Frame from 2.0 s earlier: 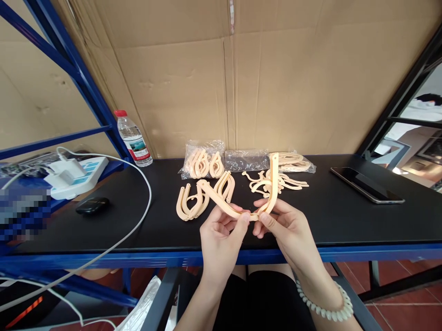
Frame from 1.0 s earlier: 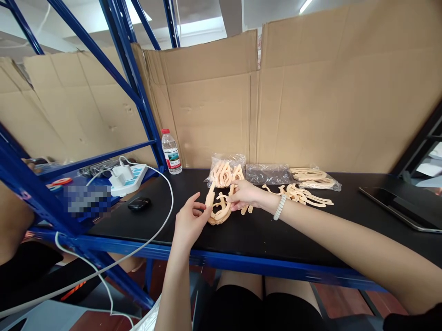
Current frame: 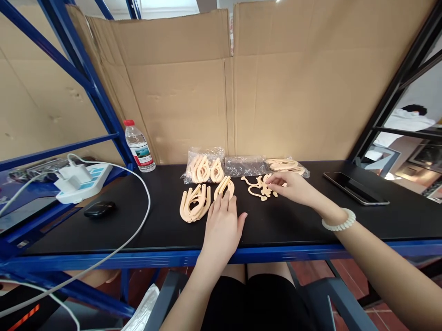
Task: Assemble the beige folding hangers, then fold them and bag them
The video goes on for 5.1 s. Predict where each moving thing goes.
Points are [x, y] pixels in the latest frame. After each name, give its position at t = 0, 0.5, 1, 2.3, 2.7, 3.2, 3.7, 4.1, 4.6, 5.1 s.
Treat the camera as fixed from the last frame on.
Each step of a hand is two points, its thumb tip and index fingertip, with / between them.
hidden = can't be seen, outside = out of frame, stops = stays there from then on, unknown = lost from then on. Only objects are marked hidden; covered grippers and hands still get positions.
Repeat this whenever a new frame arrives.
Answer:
beige hanger arm: [230, 188] [241, 195] [245, 199] [260, 211] [253, 209] [253, 209] [258, 208] [253, 206] [264, 199] [275, 193]
beige hanger hook: [254, 192] [254, 192] [255, 192] [255, 198] [284, 173] [267, 177] [256, 177] [256, 173] [255, 173] [259, 174]
left hand: [241, 212]/[236, 199] [243, 219]/[248, 217] [242, 222]/[247, 225] [236, 216]/[235, 221] [233, 216]/[229, 219] [237, 220]/[230, 222] [261, 210]/[261, 209] [268, 195]/[267, 193] [269, 197]/[270, 201] [260, 195]/[265, 184]
right hand: [270, 185]/[267, 187] [270, 192]/[268, 194] [273, 190]/[269, 189] [273, 213]/[274, 209] [290, 191]/[289, 192] [271, 199]/[272, 198] [261, 200]/[262, 201] [264, 195]/[266, 199] [259, 198]/[265, 198] [269, 195]/[275, 200]

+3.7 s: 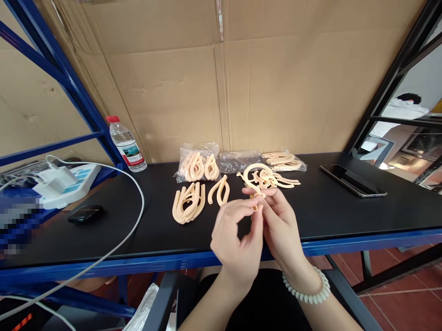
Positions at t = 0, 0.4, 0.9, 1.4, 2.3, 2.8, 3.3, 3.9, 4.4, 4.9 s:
beige hanger arm: [253, 208] [247, 205] [260, 198] [271, 190] [269, 198] [275, 197] [277, 195] stops
beige hanger hook: [250, 174] [250, 170] [250, 169] [254, 171] [214, 186] [226, 187] [225, 189] [232, 193] [240, 191] [240, 190]
left hand: [257, 210]/[256, 210] [263, 194]/[262, 191] [265, 195]/[266, 200] [255, 193]/[260, 181] [231, 193]/[227, 196] [234, 203]/[232, 200] [235, 203]/[235, 199] [243, 209]/[245, 202] [246, 213]/[250, 205] [250, 213]/[251, 202]
right hand: [256, 198]/[258, 199] [259, 193]/[262, 197] [254, 196]/[261, 196] [265, 193]/[272, 198] [269, 190]/[264, 183] [275, 191]/[267, 199] [256, 203]/[257, 200] [254, 209]/[255, 203] [251, 209]/[253, 206] [253, 207]/[257, 205]

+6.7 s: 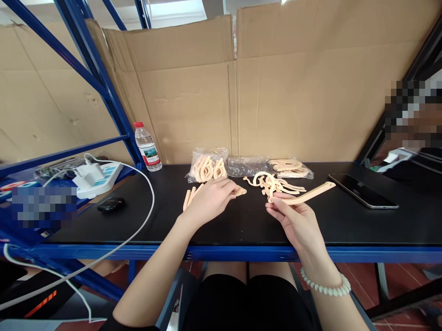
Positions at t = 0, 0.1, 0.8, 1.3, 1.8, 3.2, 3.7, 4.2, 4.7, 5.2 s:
beige hanger arm: [304, 198] [304, 197] [304, 203] [300, 205] [298, 205] [293, 196] [282, 194] [282, 194] [287, 198] [290, 200]
beige hanger hook: [267, 178] [268, 178] [270, 181] [262, 189] [274, 189] [273, 195] [266, 194] [265, 195] [264, 200] [262, 200]
beige hanger arm: hidden hidden [232, 199] [232, 201] [231, 200] [231, 207] [234, 211] [235, 213] [232, 209] [227, 209]
beige hanger arm: [238, 192] [249, 196] [256, 220] stops
left hand: [233, 193]/[237, 197] [235, 191]/[241, 192] [237, 208]/[253, 201] [246, 213]/[255, 205] [249, 216]/[257, 210] [249, 211]/[246, 201] [254, 216]/[253, 216] [252, 216]/[253, 218] [251, 216]/[249, 214] [247, 213]/[243, 212]
right hand: [276, 198]/[275, 195] [276, 198]/[275, 195] [278, 202]/[276, 198] [272, 211]/[270, 204] [266, 217]/[269, 211] [268, 214]/[267, 216] [267, 216]/[263, 216] [264, 217]/[263, 217] [262, 217]/[261, 217] [258, 217]/[258, 218]

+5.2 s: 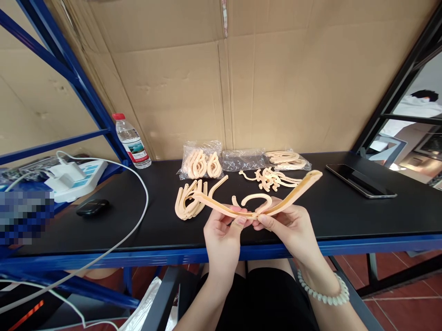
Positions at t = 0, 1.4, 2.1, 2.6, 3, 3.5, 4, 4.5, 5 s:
beige hanger arm: [292, 197] [249, 193] [194, 201] stops
beige hanger hook: [261, 197] [226, 187] [188, 198] hidden hidden hidden hidden hidden hidden
beige hanger arm: [222, 209] [201, 202] [181, 203] stops
beige hanger arm: [236, 202] [236, 202] [236, 202] [236, 202] [236, 202] [236, 202] [236, 202] [236, 202] [260, 209]
beige hanger hook: [249, 178] [249, 178] [249, 178] [249, 178] [249, 178] [245, 178] [248, 202] [244, 191] [220, 187]
left hand: [244, 212]/[239, 210] [218, 212]/[184, 183] [181, 200]/[178, 192] [230, 212]/[237, 199] [248, 221]/[256, 213] [249, 223]/[260, 215] [238, 205]/[230, 189] [240, 211]/[241, 209] [227, 204]/[224, 201]
right hand: [257, 217]/[256, 218] [237, 204]/[255, 170] [198, 200]/[199, 183] [258, 202]/[256, 200] [265, 176]/[262, 182] [250, 181]/[251, 182] [256, 204]/[254, 210] [254, 187]/[242, 187] [269, 211]/[271, 215]

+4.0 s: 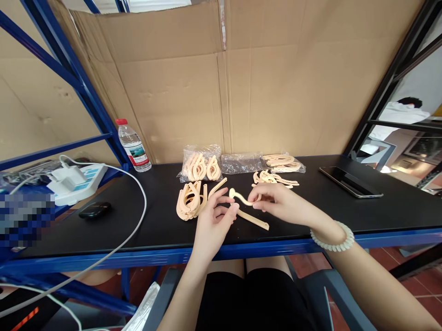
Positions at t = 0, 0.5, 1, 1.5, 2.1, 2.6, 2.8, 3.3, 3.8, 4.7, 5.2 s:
beige hanger arm: [249, 218] [249, 218] [258, 209] [260, 204] [271, 206] [274, 204] [273, 203] [271, 199] [272, 198] [274, 196] [277, 194]
beige hanger hook: [246, 202] [242, 192] [220, 188] [212, 198] [219, 193] [226, 188] [228, 186] [237, 186] [239, 189] [240, 190] [240, 186]
left hand: [237, 205]/[229, 190] [239, 211]/[239, 209] [226, 204]/[223, 201] [230, 209]/[230, 210] [233, 208]/[233, 203] [236, 211]/[236, 206] [235, 210]/[235, 206] [238, 212]/[239, 209] [240, 213]/[242, 210] [240, 215]/[244, 207] [237, 210]/[236, 203]
right hand: [253, 204]/[251, 209] [251, 188]/[240, 188] [266, 211]/[268, 215] [269, 201]/[269, 196] [244, 211]/[245, 206] [249, 210]/[246, 208] [248, 211]/[244, 209] [249, 211]/[245, 210] [248, 209]/[247, 208] [249, 207]/[249, 206] [251, 204]/[250, 202]

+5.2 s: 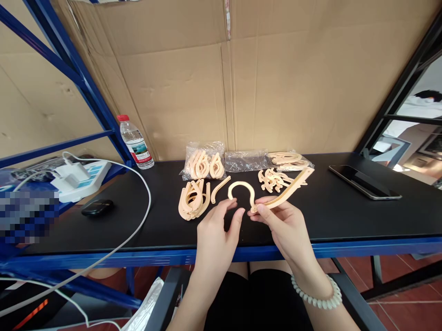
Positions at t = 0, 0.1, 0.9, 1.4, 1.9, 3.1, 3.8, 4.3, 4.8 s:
beige hanger arm: [285, 195] [290, 193] [304, 198] [296, 194] [293, 193] [293, 196] [279, 194] [289, 193] [291, 196]
beige hanger hook: [245, 185] [252, 180] [274, 182] [271, 175] [267, 174] [275, 186] [257, 188] [261, 193] [263, 188]
beige hanger arm: [218, 188] [218, 188] [245, 224] [228, 214] [228, 211] [228, 199] [224, 205] [225, 207] [225, 210]
left hand: [242, 210]/[240, 202] [239, 210]/[235, 202] [253, 263]/[253, 220] [231, 215]/[230, 214] [235, 206]/[234, 209] [245, 206]/[210, 181] [246, 210]/[239, 205] [249, 214]/[242, 211] [251, 215]/[241, 211]
right hand: [258, 205]/[256, 202] [263, 202]/[262, 199] [275, 195]/[277, 194] [273, 197]/[273, 195] [271, 200]/[270, 196] [264, 208]/[265, 204] [261, 214]/[260, 211] stops

